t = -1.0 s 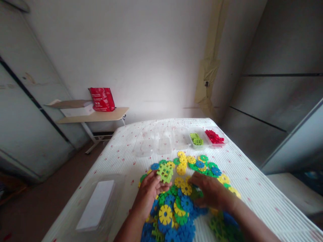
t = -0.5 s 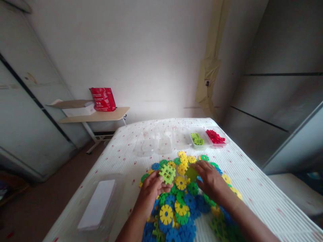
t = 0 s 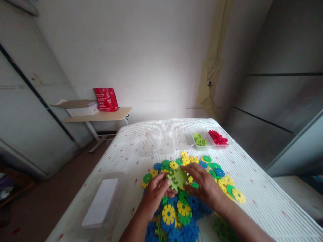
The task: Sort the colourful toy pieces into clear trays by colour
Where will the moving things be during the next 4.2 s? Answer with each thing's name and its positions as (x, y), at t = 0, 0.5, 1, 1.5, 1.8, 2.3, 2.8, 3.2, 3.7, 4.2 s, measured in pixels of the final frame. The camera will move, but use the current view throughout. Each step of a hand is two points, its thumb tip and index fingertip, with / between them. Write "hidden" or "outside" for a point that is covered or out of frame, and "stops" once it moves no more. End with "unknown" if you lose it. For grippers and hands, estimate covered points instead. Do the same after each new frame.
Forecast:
lime green lattice pieces: (173, 179) (172, 181) (172, 178) (173, 179) (183, 171) (201, 134) (198, 137) (198, 137) hidden hidden
lime green gear piece: (180, 177) (177, 180) (175, 178) (176, 178) (185, 170) (201, 133) (197, 134) (197, 134) hidden hidden
lime green notched piece: (222, 228) (222, 228) (222, 228) (222, 228) (222, 228) (222, 228) (222, 228) (222, 228) (221, 235) (205, 209)
left hand: (171, 179)/(172, 177) (175, 183)/(176, 174) (173, 181)/(175, 174) (175, 182)/(175, 176) (173, 179)/(173, 175) (168, 176)/(169, 174) (165, 175)/(167, 174) (160, 172)/(161, 171) (151, 168)/(151, 168) (150, 169)/(151, 168)
right hand: (187, 184)/(181, 168) (183, 187)/(177, 171) (176, 187)/(174, 169) (177, 188)/(175, 170) (189, 179)/(184, 161) (205, 137)/(200, 128) (202, 136)/(195, 128) (207, 145)/(200, 138) (228, 238)/(214, 241) (208, 216)/(196, 203)

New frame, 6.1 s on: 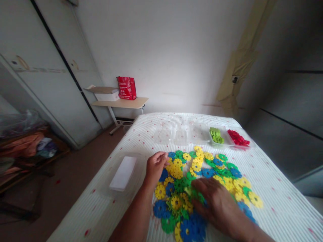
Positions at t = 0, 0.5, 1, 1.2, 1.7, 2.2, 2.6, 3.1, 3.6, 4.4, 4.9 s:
lime green notched piece: (190, 192) hidden hidden hidden (216, 149) (219, 136) (221, 137) hidden hidden hidden hidden
lime green lattice piece: (180, 214) hidden hidden hidden (215, 150) (218, 137) (221, 139) hidden hidden hidden hidden
left hand: (168, 154)/(168, 156) (167, 154)/(168, 155) (167, 154)/(167, 155) (167, 154)/(167, 155) (168, 155)/(168, 155) (168, 154)/(167, 156) (167, 157)/(166, 157) (167, 167)/(161, 157) (177, 174)/(176, 160) (175, 154)/(175, 150) (183, 154)/(184, 149)
right hand: (196, 198)/(194, 194) (178, 211)/(175, 202) (174, 210)/(174, 201) (174, 208)/(174, 201) (217, 156)/(213, 147) (221, 139)/(217, 133) (234, 154)/(230, 152) (233, 176)/(229, 159) (208, 174)/(202, 157) (207, 155)/(198, 149) (195, 159)/(184, 152)

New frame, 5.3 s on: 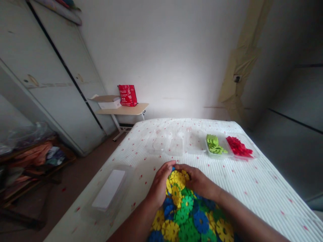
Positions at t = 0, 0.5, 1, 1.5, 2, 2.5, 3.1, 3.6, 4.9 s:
pile of colourful flower discs: (186, 210) (189, 225) (190, 221) (188, 210) (186, 203) (187, 202) (183, 205) (187, 215) (187, 215)
left hand: (171, 167)/(175, 162) (174, 191)/(180, 180) outside/(179, 227) (188, 234)/(188, 204) (177, 210)/(180, 189) (164, 170)/(168, 166) (169, 171)/(176, 173) (155, 166)/(162, 169) (157, 167)/(163, 169)
right hand: (190, 185)/(174, 169) (212, 219)/(197, 198) outside/(226, 231) (210, 226)/(201, 204) (195, 208)/(191, 200) (204, 180)/(199, 170) (209, 178)/(200, 174) (216, 170)/(207, 171) (214, 208)/(203, 187)

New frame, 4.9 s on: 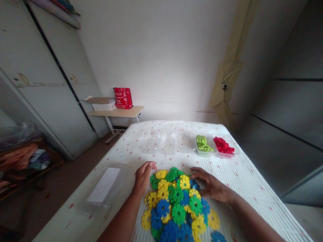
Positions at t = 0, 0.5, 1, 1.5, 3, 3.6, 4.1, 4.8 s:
blue flower disc: (194, 183) (198, 183) (209, 207) (208, 206) (206, 190) (203, 174) (202, 178) (185, 139)
blue flower disc: (204, 206) (204, 206) (204, 206) (208, 210) (209, 194) (206, 176) (204, 180) (187, 147)
right hand: (199, 196)/(191, 180) (200, 186)/(201, 180) (215, 215)/(205, 199) (213, 213)/(206, 204) (211, 196)/(207, 187) (207, 173)/(206, 173) (203, 178)/(201, 175) (197, 153)/(197, 153)

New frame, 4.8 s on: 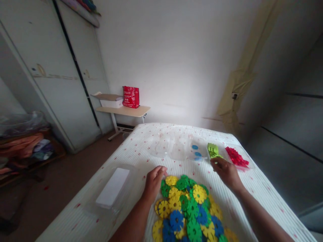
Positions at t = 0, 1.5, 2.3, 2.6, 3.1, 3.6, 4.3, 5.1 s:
green flower discs: (166, 186) (174, 176) (178, 184) (178, 184) (176, 185) (173, 187) (160, 166) (164, 148)
left hand: (164, 168)/(167, 172) (174, 176)/(175, 173) (172, 187)/(182, 180) (172, 188)/(181, 180) (171, 193)/(180, 183) (168, 192)/(177, 186) (162, 163)/(160, 160) (160, 150)/(160, 149)
right hand: (212, 163)/(210, 163) (218, 181)/(215, 182) stops

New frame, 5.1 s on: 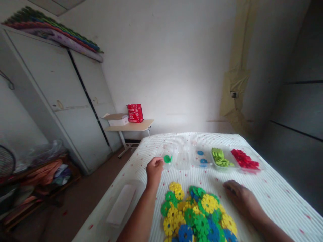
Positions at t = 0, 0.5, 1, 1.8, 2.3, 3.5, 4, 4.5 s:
yellow flower discs: (210, 204) (210, 204) (210, 202) (212, 202) (215, 198) (181, 162) stops
left hand: (162, 162)/(163, 160) (166, 190)/(169, 187) (166, 188)/(169, 186) (166, 188)/(169, 187) (166, 188)/(169, 187) (164, 188)/(168, 187) (168, 199)/(169, 192) (168, 201)/(169, 196)
right hand: (226, 188)/(224, 190) (225, 189)/(222, 190) (209, 208)/(208, 196) (213, 205)/(208, 196) (215, 197)/(217, 197) (217, 175)/(216, 175) (227, 187)/(226, 187) (228, 188)/(226, 188)

